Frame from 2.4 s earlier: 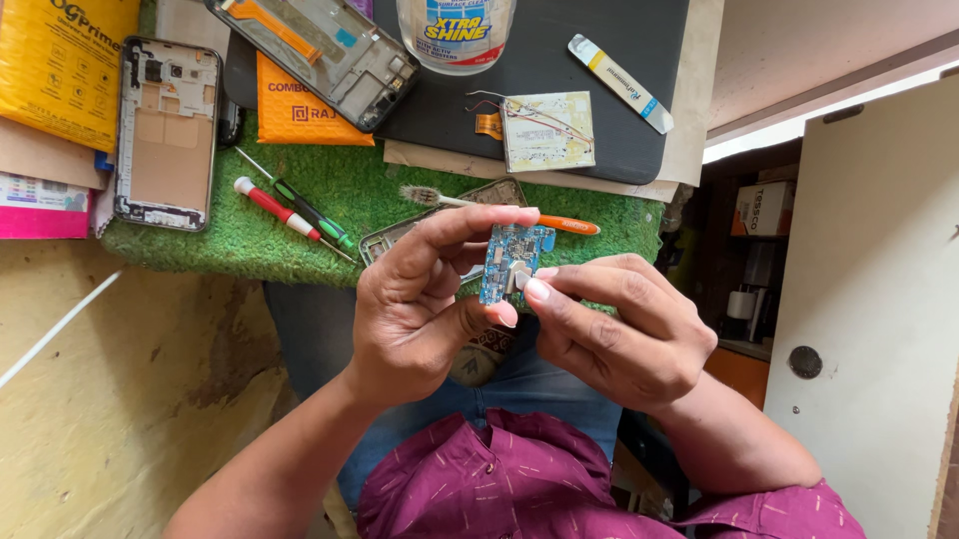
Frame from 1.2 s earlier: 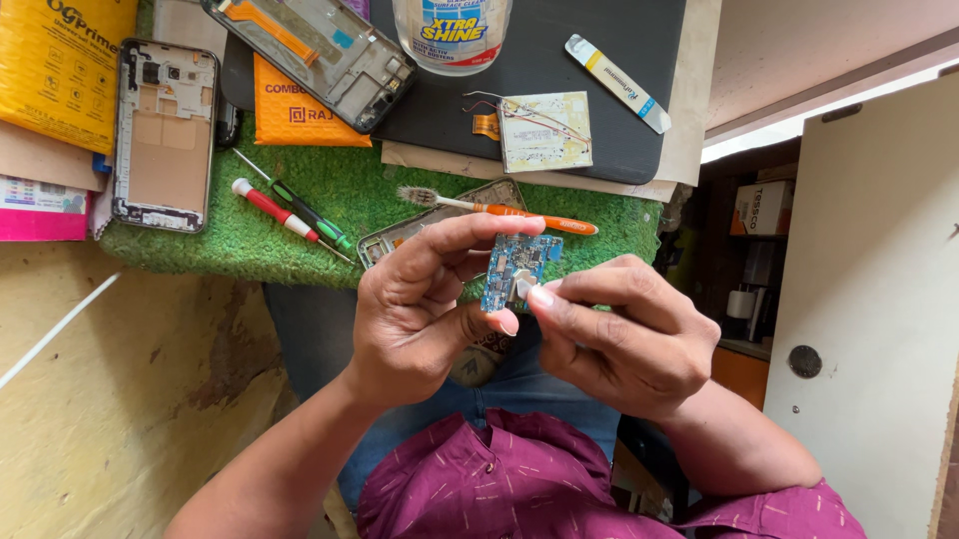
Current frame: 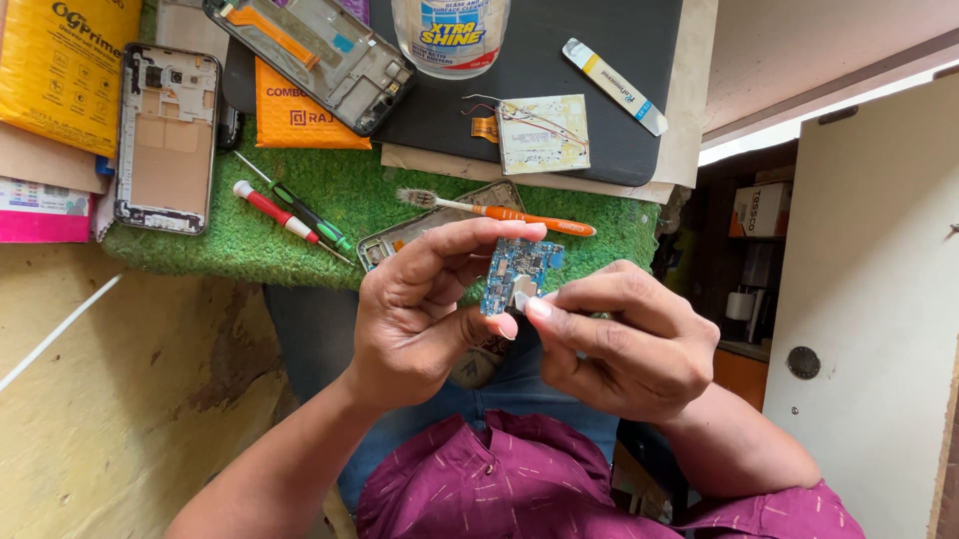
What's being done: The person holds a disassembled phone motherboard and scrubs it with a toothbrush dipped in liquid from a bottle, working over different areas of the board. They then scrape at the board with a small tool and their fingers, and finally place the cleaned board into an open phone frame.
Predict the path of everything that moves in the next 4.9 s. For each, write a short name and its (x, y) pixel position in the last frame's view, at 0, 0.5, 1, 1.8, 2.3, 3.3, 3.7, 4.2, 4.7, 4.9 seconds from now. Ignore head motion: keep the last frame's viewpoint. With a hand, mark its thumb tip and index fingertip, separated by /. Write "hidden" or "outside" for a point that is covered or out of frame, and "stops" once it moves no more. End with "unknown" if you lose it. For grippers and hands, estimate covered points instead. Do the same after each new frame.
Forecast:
left hand: (512, 329)/(505, 233) (514, 332)/(504, 237) (509, 325)/(511, 228) (476, 295)/(528, 215) (480, 300)/(538, 222) (485, 307)/(537, 234) (485, 302)/(537, 222) stops

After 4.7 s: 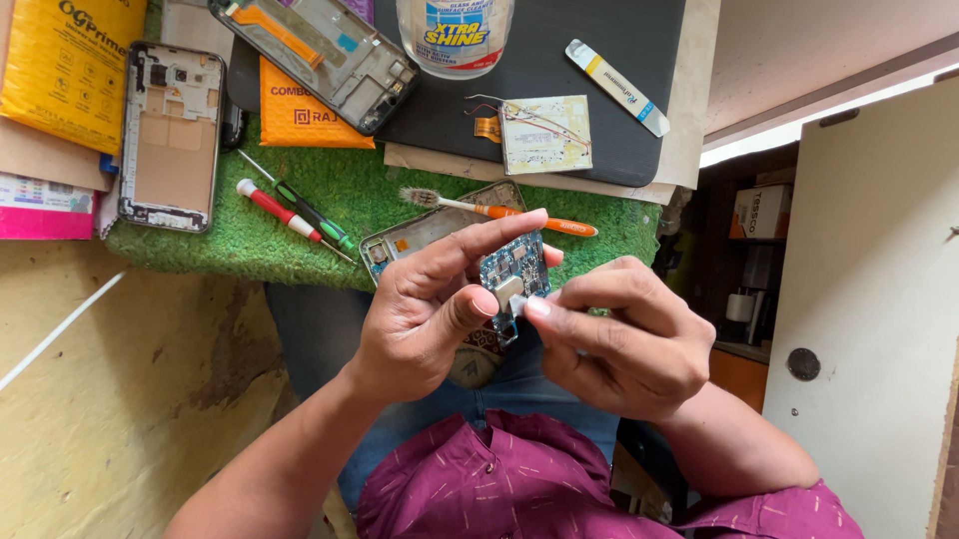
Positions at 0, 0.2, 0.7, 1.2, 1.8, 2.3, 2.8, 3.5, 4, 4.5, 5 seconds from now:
blue phone motherboard: (514, 279) (515, 279) (514, 268) (493, 228) (476, 238) (481, 262) (481, 267) (487, 274) (488, 277) stops
small metal scraper blade: (518, 304) (520, 303) (541, 275) (563, 207) (520, 242) (507, 267) (509, 275) (512, 282) (512, 286) (512, 296) (517, 295)
left hand: (482, 305)/(529, 222) (484, 304)/(533, 220) (478, 273)/(524, 206) (487, 241)/(497, 219) (467, 226)/(477, 223) (485, 241)/(481, 255) (493, 248)/(486, 263) (504, 257)/(496, 268) (502, 262)/(494, 273) stops
right hand: (550, 304)/(538, 299) (550, 307)/(538, 302) (566, 279)/(565, 265) (583, 219)/(582, 204) (538, 250)/(537, 235) (536, 273)/(525, 256) (538, 278)/(527, 262) (544, 287)/(530, 272) (544, 291)/(532, 276) (534, 292)/(531, 286) (537, 287)/(538, 280)

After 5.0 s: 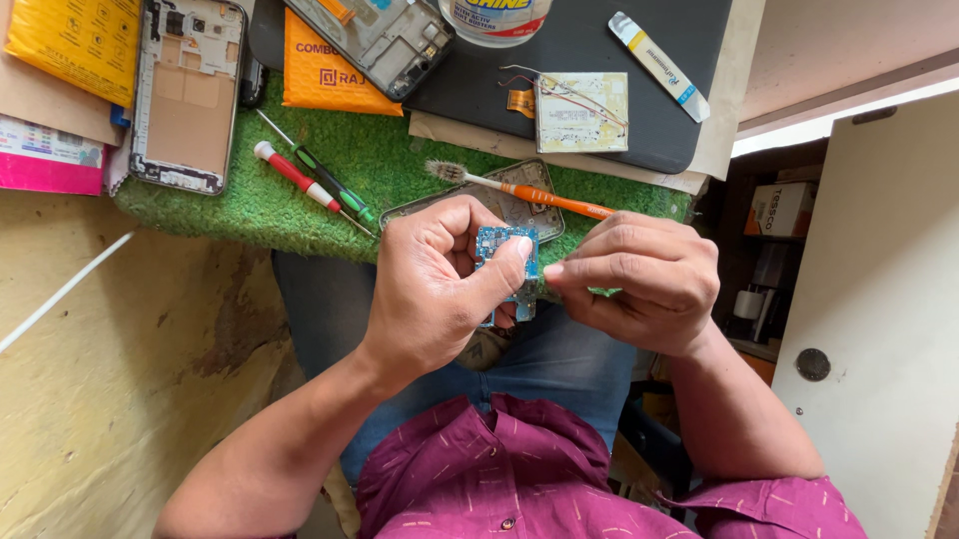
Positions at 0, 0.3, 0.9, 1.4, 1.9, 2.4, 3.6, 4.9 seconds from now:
blue phone motherboard: (508, 265) (507, 265) (498, 225) (502, 217) (523, 230) (587, 191) (590, 122) (590, 122)
small metal scraper blade: (539, 279) (538, 278) (601, 167) (584, 169) (566, 171) (566, 171) hidden (565, 166)
open silver phone frame: (487, 205) (487, 205) (487, 205) (487, 205) (487, 205) (487, 205) (487, 205) (467, 103)
left hand: (526, 247)/(509, 260) (525, 247)/(509, 261) (490, 194)/(500, 202) (509, 210)/(514, 208) (522, 232)/(525, 207) (468, 221)/(445, 159) (433, 218)/(413, 196) (384, 131)/(412, 90)
right hand: (555, 272)/(557, 265) (555, 274)/(558, 267) (616, 173)/(624, 167) (589, 182)/(593, 171) (541, 241)/(547, 210) (585, 214)/(603, 200) (584, 177)/(568, 163) (575, 175)/(590, 173)

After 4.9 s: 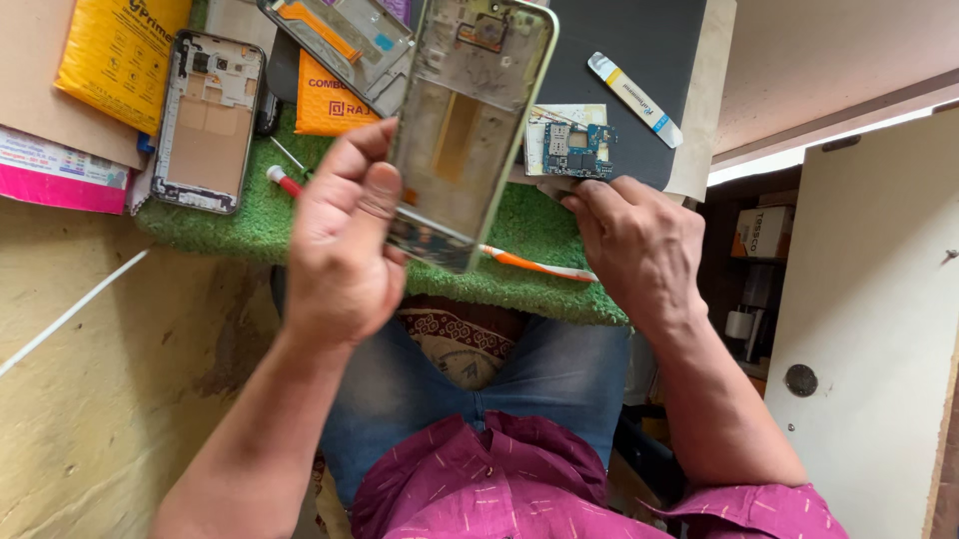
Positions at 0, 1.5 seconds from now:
small metal scraper blade: (554, 190) (540, 228)
open silver phone frame: (462, 132) (487, 148)
left hand: (385, 156)/(411, 120) (496, 243)/(449, 133)
right hand: (565, 199)/(579, 197) (556, 233)/(559, 222)

